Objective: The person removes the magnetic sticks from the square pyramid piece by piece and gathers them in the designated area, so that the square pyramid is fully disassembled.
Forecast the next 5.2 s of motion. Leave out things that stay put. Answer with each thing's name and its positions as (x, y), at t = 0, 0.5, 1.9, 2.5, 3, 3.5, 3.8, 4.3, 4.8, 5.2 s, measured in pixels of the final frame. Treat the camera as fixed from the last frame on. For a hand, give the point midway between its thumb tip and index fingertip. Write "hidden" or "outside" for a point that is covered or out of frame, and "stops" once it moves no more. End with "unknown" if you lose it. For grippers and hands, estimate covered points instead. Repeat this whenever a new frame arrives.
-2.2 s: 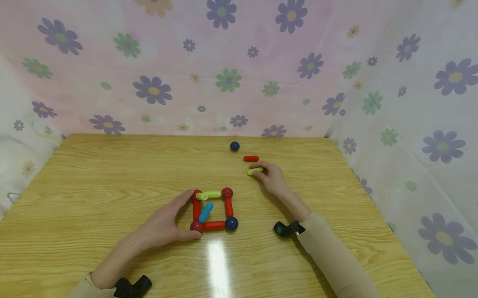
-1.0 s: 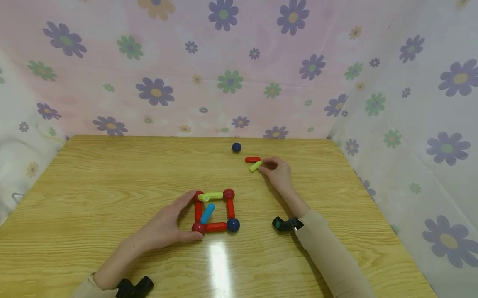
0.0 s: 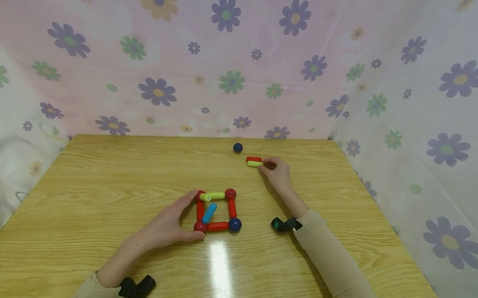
light blue magnetic stick: (210, 214) (210, 214) (212, 215) (214, 217) (215, 218) (216, 214) (219, 211) (225, 201) (234, 187) (240, 178)
right hand: (265, 164) (247, 175) (216, 215) (210, 225) (211, 225) (211, 220) (214, 216) (221, 205) (232, 189) (243, 179)

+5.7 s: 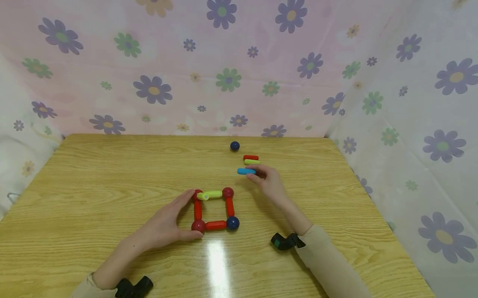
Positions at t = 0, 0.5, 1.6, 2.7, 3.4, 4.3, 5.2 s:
right hand: (251, 172) (259, 171) (261, 168) (262, 166) (248, 168) (204, 189) (203, 197)

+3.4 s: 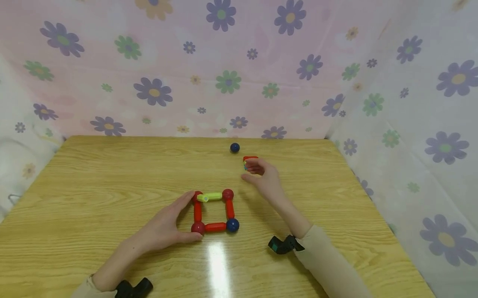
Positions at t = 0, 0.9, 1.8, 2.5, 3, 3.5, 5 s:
lime green magnetic stick: (203, 198) (203, 198) (204, 196) (206, 193) (210, 189) (223, 186) (251, 173)
right hand: (248, 170) (203, 190) (203, 198) (203, 195) (207, 190) (224, 186) (256, 172)

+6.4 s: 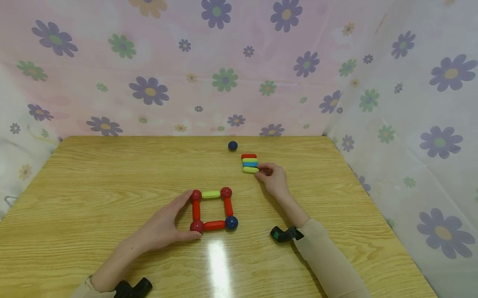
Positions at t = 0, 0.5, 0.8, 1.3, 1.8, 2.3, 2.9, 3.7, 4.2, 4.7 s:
dark blue magnetic ball: (232, 223) (232, 223) (232, 223) (232, 223) (232, 223) (232, 223) (230, 216) (232, 215) (232, 215) (235, 209)
right hand: (260, 170) (261, 169) (262, 169) (264, 166) (253, 170) (238, 206) (230, 220) (229, 220) (228, 219) (231, 212)

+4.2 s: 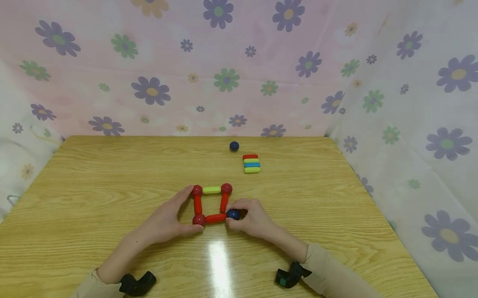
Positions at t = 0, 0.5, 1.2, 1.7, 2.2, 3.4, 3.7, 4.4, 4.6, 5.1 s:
dark blue magnetic ball: (233, 215) (236, 210) (232, 192) (222, 171) (217, 152) (214, 147) (214, 147) (210, 142) stops
dark blue magnetic ball: (235, 147) (235, 147) (235, 147) (235, 147) (235, 147) (243, 146) (248, 148) stops
right hand: (229, 219) (232, 213) (231, 193) (224, 169) (220, 152) (219, 146) (219, 146) (220, 147) (224, 147) (232, 165)

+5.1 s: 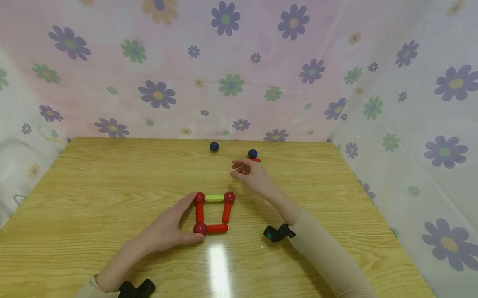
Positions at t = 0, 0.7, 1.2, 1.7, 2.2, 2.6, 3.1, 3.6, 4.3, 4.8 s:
red magnetic stick: (227, 213) (227, 213) (227, 213) (227, 209) (235, 207) (240, 201) (244, 198) (245, 197) (246, 197) (248, 194)
right hand: (235, 168) (239, 195) (234, 201) (231, 203) (237, 202) (240, 200) (241, 199) (242, 197) (240, 200) (242, 195)

